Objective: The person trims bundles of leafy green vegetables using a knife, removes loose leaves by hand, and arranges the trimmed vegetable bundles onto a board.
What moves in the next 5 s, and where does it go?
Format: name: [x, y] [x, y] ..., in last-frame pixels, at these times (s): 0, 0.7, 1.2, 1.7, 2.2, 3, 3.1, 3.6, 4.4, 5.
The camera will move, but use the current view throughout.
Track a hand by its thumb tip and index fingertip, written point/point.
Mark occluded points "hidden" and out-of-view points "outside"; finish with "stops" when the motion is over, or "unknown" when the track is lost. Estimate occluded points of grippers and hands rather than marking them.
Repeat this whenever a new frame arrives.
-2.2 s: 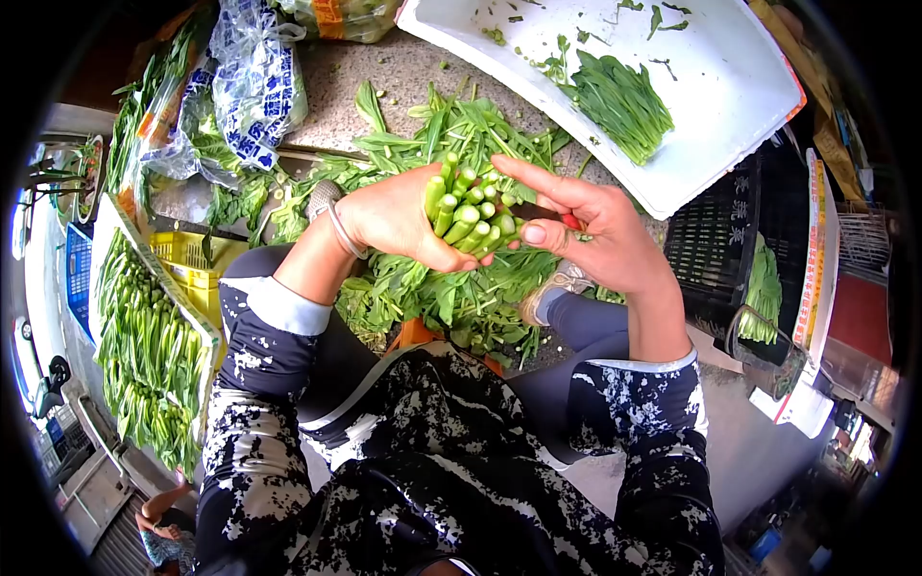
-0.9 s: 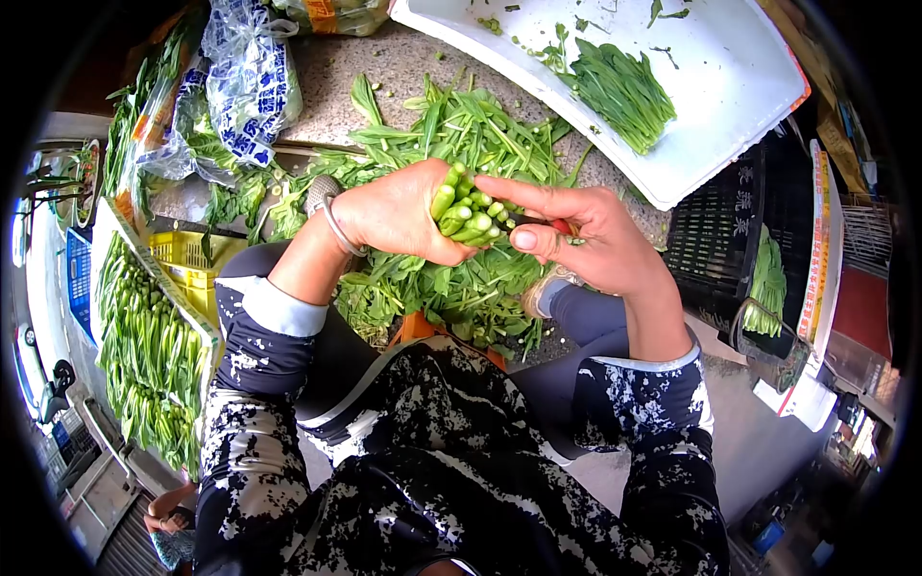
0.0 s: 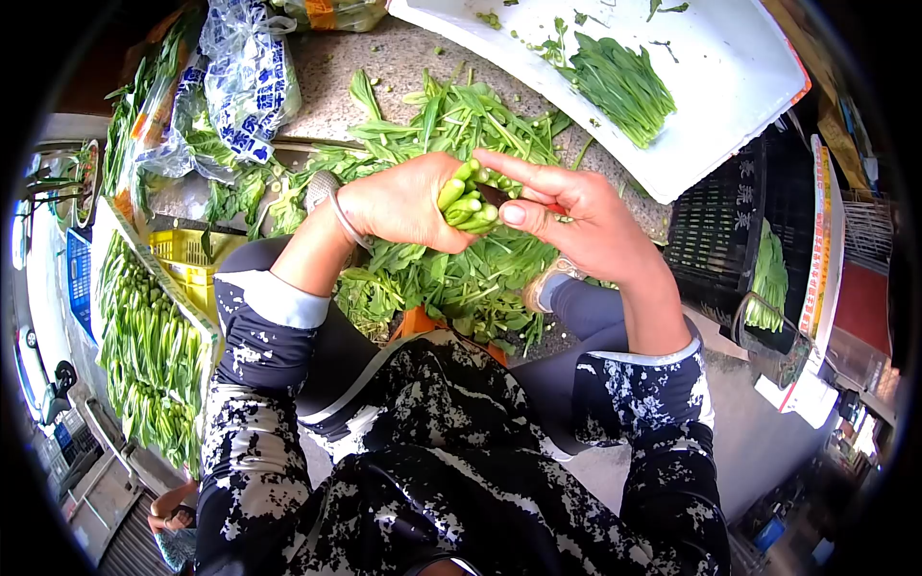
small knife with red handle: [507, 200] [520, 169] [508, 170] [591, 191] [513, 176] [559, 110] [498, 148] [524, 107] [560, 56] [524, 88]
bundle of leafy greens: [467, 199] [463, 156] [464, 162] [465, 135] [459, 143] [463, 124] [460, 122] [459, 117] [453, 162] [93, 286]
left hand: [473, 241]/[476, 223] [479, 194]/[485, 158] [482, 195]/[486, 162] [487, 176]/[494, 144] [485, 190]/[485, 166] [493, 162]/[503, 127] [489, 163]/[481, 146] [489, 152]/[475, 124] [475, 195]/[480, 142] [104, 266]/[67, 244]
right hand: [506, 212]/[485, 161] [523, 188]/[507, 141] [507, 189]/[494, 145] [600, 111]/[573, 84] [512, 196]/[499, 135] [545, 121]/[548, 77] [496, 171]/[495, 105] [479, 153]/[475, 114] [525, 64]/[551, 34] [502, 94]/[504, 82]

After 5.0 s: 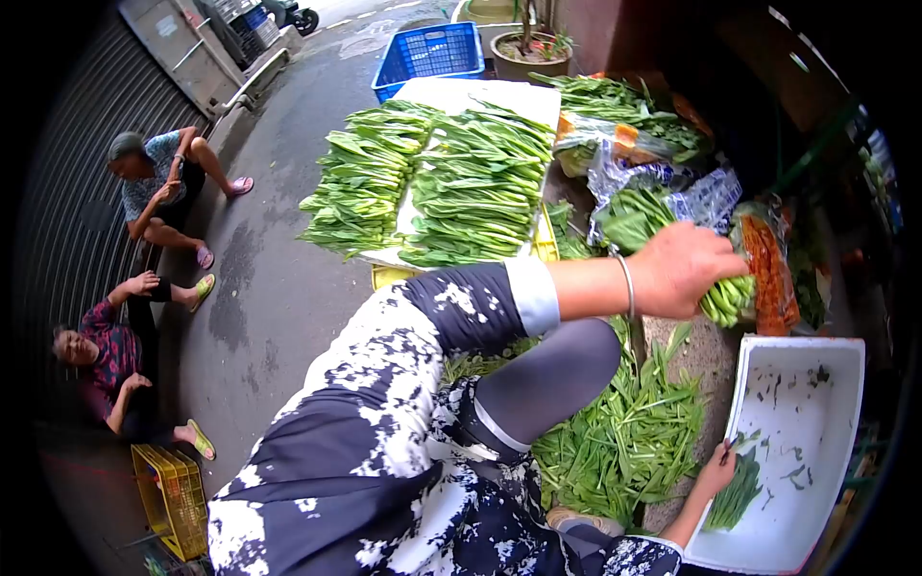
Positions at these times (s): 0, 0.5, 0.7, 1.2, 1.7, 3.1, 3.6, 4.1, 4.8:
small knife with red handle: [728, 454] [686, 477] [670, 494] [668, 502] [722, 541] [728, 510] [736, 508] hidden hidden
bundle of leafy greens: [677, 256] [361, 94] [365, 115] [382, 138] hidden hidden hidden hidden hidden
bundle of leafy greens: [736, 491] [736, 491] [736, 491] [736, 491] [736, 491] [733, 488] [738, 490] [782, 494] [769, 408]
left hand: [702, 292]/[738, 274] [398, 87]/[409, 82] [396, 111]/[405, 101] [401, 143]/[409, 103] [590, 143]/[616, 129] [696, 471]/[709, 471] [692, 472]/[707, 471] [697, 484]/[710, 481] [775, 412]/[771, 428]
right hand: [722, 445]/[726, 441] [681, 473]/[685, 471] [662, 494]/[668, 492] [661, 508]/[668, 504] [717, 541]/[714, 543] [721, 510]/[732, 517] [728, 514]/[734, 517] [757, 517]/[760, 522] [736, 451]/[752, 446]

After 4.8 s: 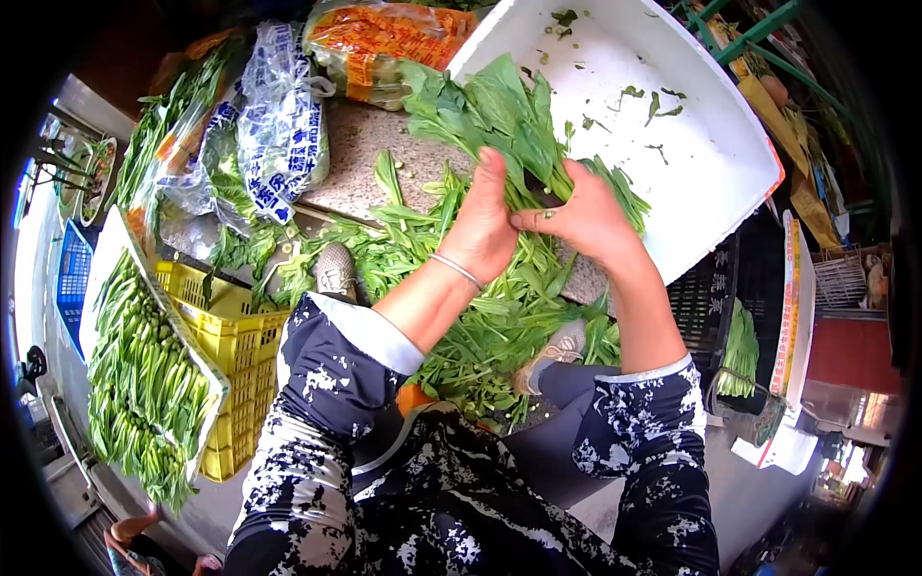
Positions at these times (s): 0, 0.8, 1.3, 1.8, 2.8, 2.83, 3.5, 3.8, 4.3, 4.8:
small knife with red handle: hidden [594, 208] [593, 212] [603, 205] [595, 221] [600, 220] [581, 210] [568, 211] [566, 202] [592, 204]
bundle of leafy greens: [497, 132] [504, 161] [505, 159] [515, 166] [520, 157] [521, 156] [519, 153] [509, 152] [505, 149] [520, 161]
left hand: [477, 148]/[534, 141] [521, 173]/[543, 167] [505, 174]/[555, 147] [508, 194]/[554, 167] [522, 187]/[563, 160] [523, 185]/[563, 160] [515, 167]/[563, 149] [525, 171]/[552, 161] [527, 187]/[547, 169] [512, 194]/[552, 169]
right hand: [523, 220]/[545, 179] [560, 204]/[562, 197] [559, 214]/[559, 210] [568, 200]/[570, 192] [552, 231]/[567, 221] [557, 227]/[569, 218] [558, 220]/[564, 224] [541, 215]/[551, 203] [532, 215]/[547, 191] [559, 205]/[569, 197]

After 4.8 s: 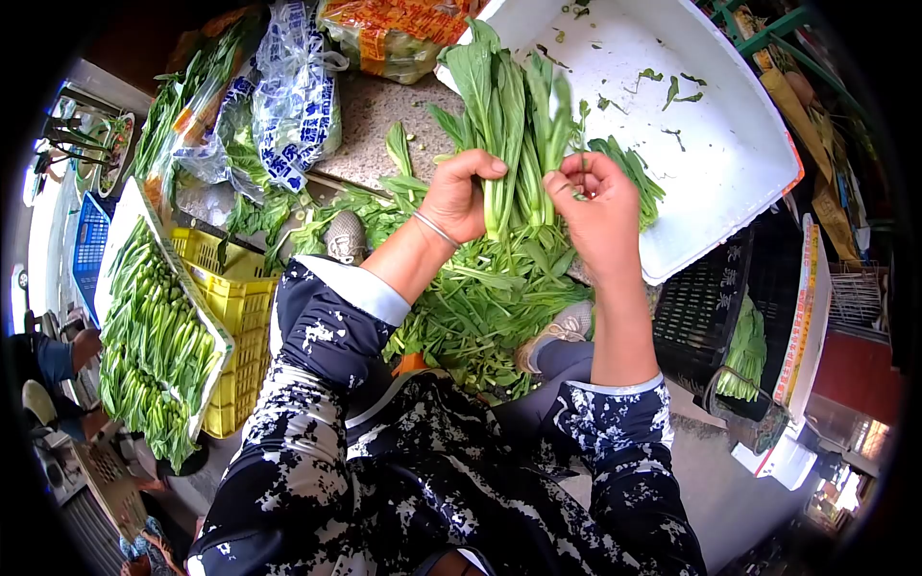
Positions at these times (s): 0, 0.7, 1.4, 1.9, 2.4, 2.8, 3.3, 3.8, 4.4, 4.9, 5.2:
small knife with red handle: [583, 179] [571, 180] [579, 181] [584, 182] [648, 243] [615, 211] [586, 190] [564, 191] [554, 193] [546, 195] [581, 186]
bundle of leafy greens: [507, 132] [504, 127] [471, 126] [516, 141] [484, 132] [480, 133] [504, 129] [499, 130] [493, 136] [493, 131] [505, 144]
left hand: [498, 165]/[545, 143] [505, 148]/[552, 147] [476, 135]/[514, 121] [513, 179]/[546, 168] [491, 149]/[515, 135] [496, 146]/[513, 137] [525, 158]/[539, 149] [515, 171]/[535, 153] [498, 171]/[544, 141] [516, 142]/[532, 151] [458, 115]/[531, 129]
right hand: [548, 177]/[560, 171] [530, 184]/[532, 173] [555, 276]/[549, 254] [540, 179]/[551, 176] [608, 197]/[618, 190] [561, 220]/[585, 207] [560, 184]/[567, 166] [539, 187]/[554, 162] [550, 177]/[546, 176] [497, 212]/[538, 175] [544, 180]/[554, 174]

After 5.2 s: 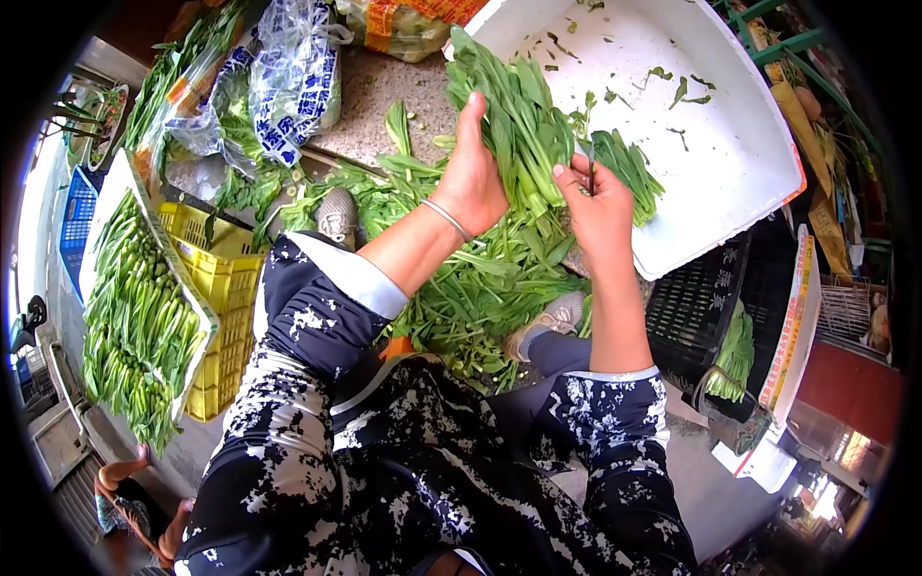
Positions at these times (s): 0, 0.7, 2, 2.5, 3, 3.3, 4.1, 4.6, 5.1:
small knife with red handle: [592, 176] hidden [586, 198] [585, 198] [592, 187] [584, 186] [590, 191] [623, 194] [571, 202]
bundle of leafy greens: [519, 127] [534, 117] [527, 129] [509, 125] [507, 120] [509, 119] [479, 121] [486, 123] [490, 110]
left hand: [475, 92]/[546, 114] [518, 149]/[549, 144] [528, 174]/[555, 165] [517, 163]/[561, 143] [517, 158]/[550, 143] [524, 159]/[543, 149] [520, 145]/[525, 146] [517, 134]/[521, 135] [536, 140]/[533, 131]
right hand: [555, 167]/[564, 161] [551, 169]/[551, 166] [578, 169]/[562, 174] [571, 171]/[560, 178] [552, 174]/[559, 171] [550, 180]/[560, 171] [555, 179]/[563, 175] [586, 180]/[595, 180] [534, 202]/[549, 189]

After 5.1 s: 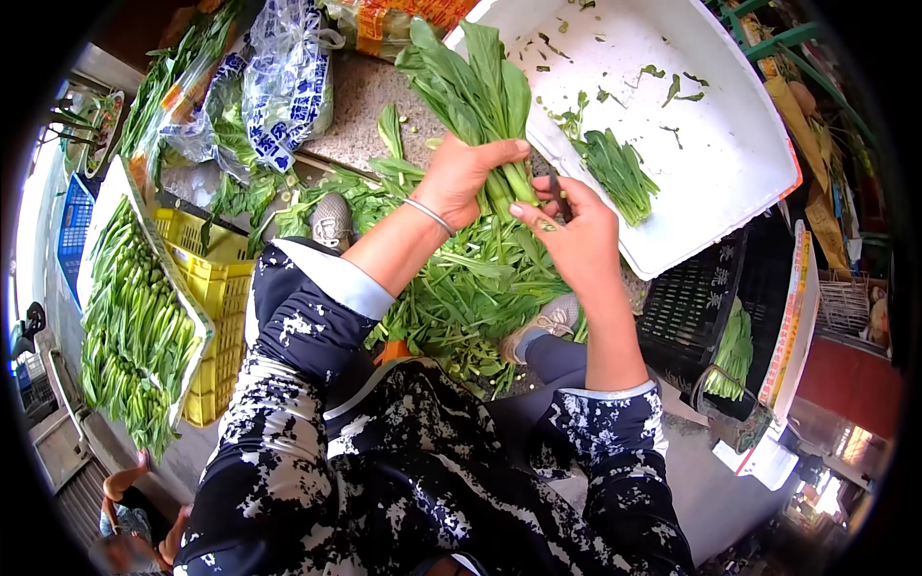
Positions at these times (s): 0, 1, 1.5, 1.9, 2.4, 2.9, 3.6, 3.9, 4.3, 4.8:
small knife with red handle: [560, 202] [569, 201] [566, 190] [573, 185] [580, 183] [569, 188] [556, 193] [531, 231] [516, 269] [612, 150]
bundle of leafy greens: [477, 111] [502, 81] [505, 131] [508, 138] [506, 134] [497, 135] [491, 126] [474, 120] [454, 117] [488, 117]
left hand: [523, 140]/[521, 131] [521, 161]/[497, 114] [506, 165]/[517, 168] [485, 163]/[532, 147] [478, 154]/[515, 141] [500, 167]/[508, 158] [525, 163]/[536, 153] [511, 142]/[515, 139] [484, 115]/[497, 113] [525, 123]/[534, 121]
right hand: [523, 202]/[538, 188] [536, 191]/[538, 193] [516, 190]/[532, 174] [526, 190]/[542, 178] [535, 181]/[550, 172] [525, 193]/[536, 187] [509, 201]/[525, 199] [490, 229]/[511, 218] [488, 268]/[497, 280] [607, 129]/[594, 127]

